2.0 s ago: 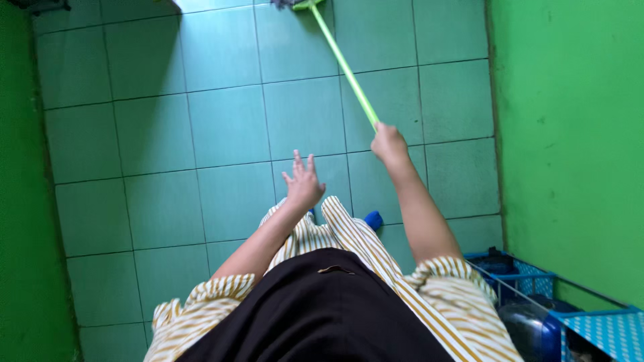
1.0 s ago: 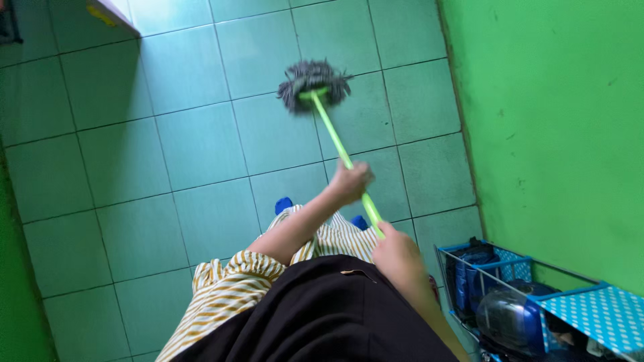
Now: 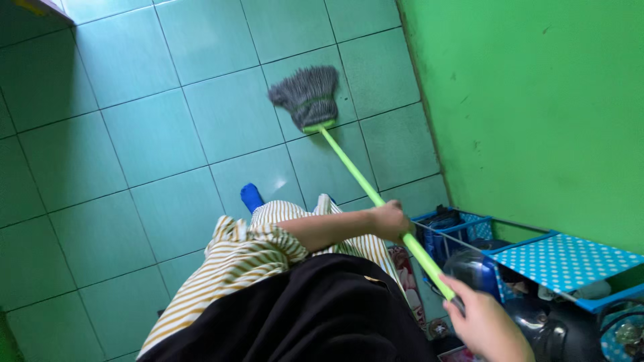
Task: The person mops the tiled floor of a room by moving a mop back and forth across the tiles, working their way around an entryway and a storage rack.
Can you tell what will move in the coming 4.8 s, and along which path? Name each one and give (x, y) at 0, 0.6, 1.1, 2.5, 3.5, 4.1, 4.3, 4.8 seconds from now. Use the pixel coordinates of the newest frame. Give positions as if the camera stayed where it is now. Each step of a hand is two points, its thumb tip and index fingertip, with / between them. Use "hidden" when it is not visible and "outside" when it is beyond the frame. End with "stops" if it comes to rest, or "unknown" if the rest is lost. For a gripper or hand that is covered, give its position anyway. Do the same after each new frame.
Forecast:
green-handled mop with gray strings: (354, 172) (329, 101) outside outside (377, 56) outside outside (406, 46)
left hand: (402, 247)/(400, 235) (345, 163)/(339, 139) (324, 139)/(311, 121) (333, 97)/(324, 66) (426, 143)/(428, 142) (353, 112)/(340, 83) (349, 105)/(338, 79) (416, 99)/(416, 74)
right hand: (446, 298)/(442, 270) (369, 190)/(369, 177) (346, 48)/(343, 39) (351, 2)/outside (456, 165)/(457, 145) (407, 29)/(407, 21) (442, 91)/(441, 78) (456, 132)/(456, 122)

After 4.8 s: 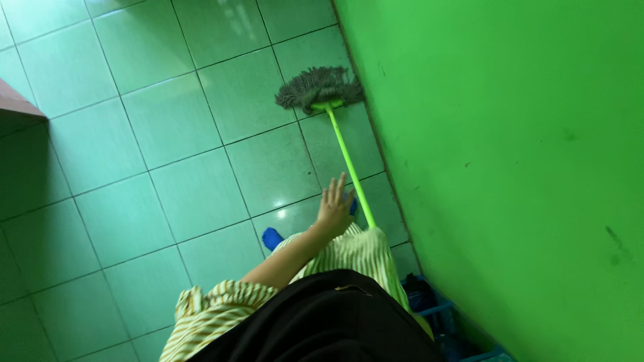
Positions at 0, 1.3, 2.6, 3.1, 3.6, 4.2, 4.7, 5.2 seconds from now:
green-handled mop with gray strings: (346, 156) (378, 152) (336, 128) (322, 71) (316, 52) (318, 91) (314, 23) (309, 148)
left hand: (354, 214)/(354, 188) (431, 223)/(423, 218) (341, 224)/(322, 198) (332, 143)/(324, 128) (335, 142)/(327, 132) (325, 192)/(317, 183) (334, 106)/(322, 87) (317, 256)/(311, 236)
right hand: (394, 249)/(397, 233) (427, 257)/(443, 260) (371, 225)/(351, 197) (310, 182)/(313, 169) (318, 206)/(300, 188) (313, 223)/(304, 214) (364, 177)/(357, 150) (274, 295)/(267, 269)

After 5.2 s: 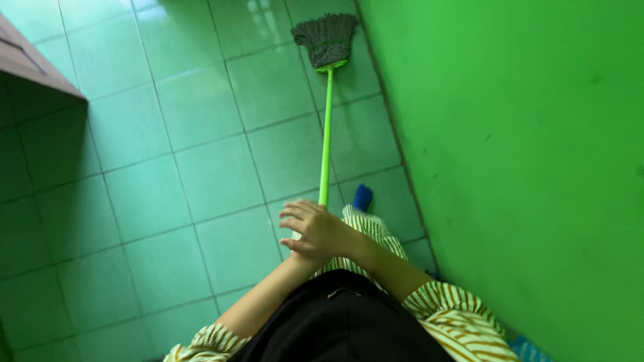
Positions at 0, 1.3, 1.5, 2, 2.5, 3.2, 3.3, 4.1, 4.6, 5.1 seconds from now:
green-handled mop with gray strings: (327, 125) (306, 165) (282, 229) (276, 249) (309, 184) (250, 244) (269, 203) (285, 238) (284, 246) (246, 307)
left hand: (328, 233)/(324, 212) (294, 246)/(293, 229) (264, 291)/(263, 273) (260, 294)/(259, 276) (275, 246)/(272, 226) (229, 325)/(227, 314) (248, 285)/(249, 279) (291, 336)/(293, 326) (302, 318)/(304, 308) outside
right hand: (285, 243)/(280, 217) (224, 301)/(232, 282) outside outside/(181, 355) (239, 356)/(241, 339) outside (200, 352)/(201, 338) (292, 293)/(297, 286) (294, 356)/(302, 342) outside

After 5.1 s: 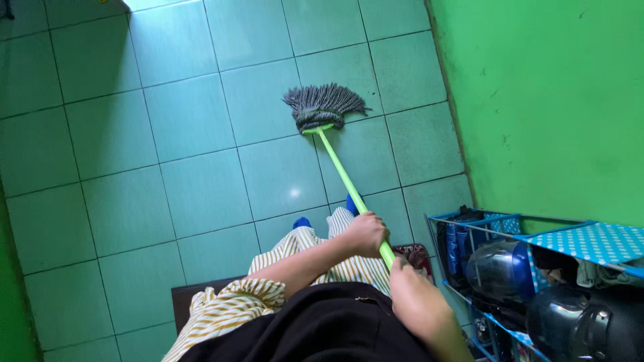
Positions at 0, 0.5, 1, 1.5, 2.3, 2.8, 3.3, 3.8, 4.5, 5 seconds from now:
green-handled mop with gray strings: (340, 169) (312, 106) (303, 170) (249, 108) (220, 73) (189, 8) (142, 137) (152, 138) (127, 122) (90, 147)
left hand: (383, 248)/(377, 239) (343, 180)/(340, 175) (352, 233)/(346, 226) (301, 185)/(295, 175) (269, 150)/(246, 128) (209, 183)/(187, 160) (208, 200)/(190, 206) (210, 200)/(198, 209) (173, 212)/(147, 183) (165, 204)/(156, 214)
right hand: (403, 283)/(399, 260) (352, 211)/(354, 187) (377, 272)/(372, 249) (300, 207)/(305, 183) (259, 140)/(263, 139) (216, 78)/(218, 78) (193, 242)/(193, 227) (199, 233)/(200, 221) (177, 203)/(180, 199) (144, 235)/(146, 225)

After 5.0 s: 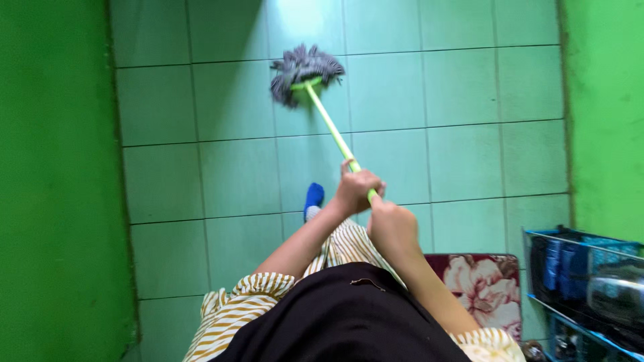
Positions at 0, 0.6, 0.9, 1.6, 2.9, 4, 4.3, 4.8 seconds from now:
green-handled mop with gray strings: (328, 121) (285, 48) (275, 105) (255, 141) (236, 123) (234, 130) (236, 76) (194, 177)
left hand: (382, 186)/(372, 194) (289, 168)/(273, 146) (311, 171)/(304, 148) (282, 191)/(276, 168) (252, 187)/(253, 169) (262, 198)/(260, 187) (237, 210)/(219, 178) (261, 215)/(246, 214)
right hand: (377, 213)/(375, 203) (305, 131)/(308, 124) (308, 193)/(309, 193) (265, 228)/(267, 219) (242, 193)/(248, 185) (254, 209)/(257, 207) (255, 146)/(258, 140) (211, 274)/(209, 245)

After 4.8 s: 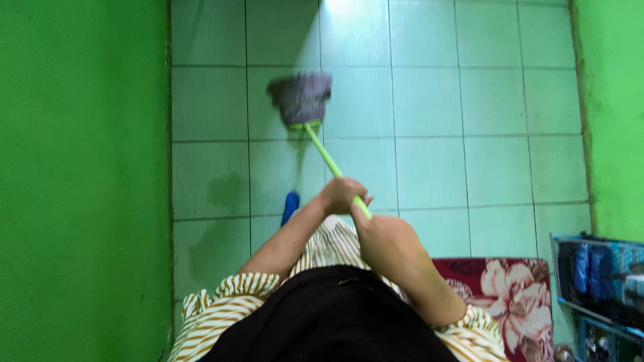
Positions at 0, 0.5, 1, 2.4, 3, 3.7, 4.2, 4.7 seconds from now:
green-handled mop with gray strings: (325, 155) (302, 105) (286, 40) (255, 57) (219, 108) (319, 35) (256, 28) (296, 32)
left hand: (370, 197)/(354, 197) (332, 163)/(325, 161) (283, 162)/(277, 133) (219, 126)/(217, 93) (136, 173)/(143, 172) (259, 101)/(273, 97) (173, 38)/(190, 33) (215, 54)/(217, 54)
right hand: (364, 238)/(359, 212) (322, 181)/(324, 174) (305, 112)/(305, 103) (234, 107)/(241, 118) (154, 173)/(163, 164) (267, 82)/(272, 86) (191, 56)/(192, 62) (227, 45)/(229, 47)

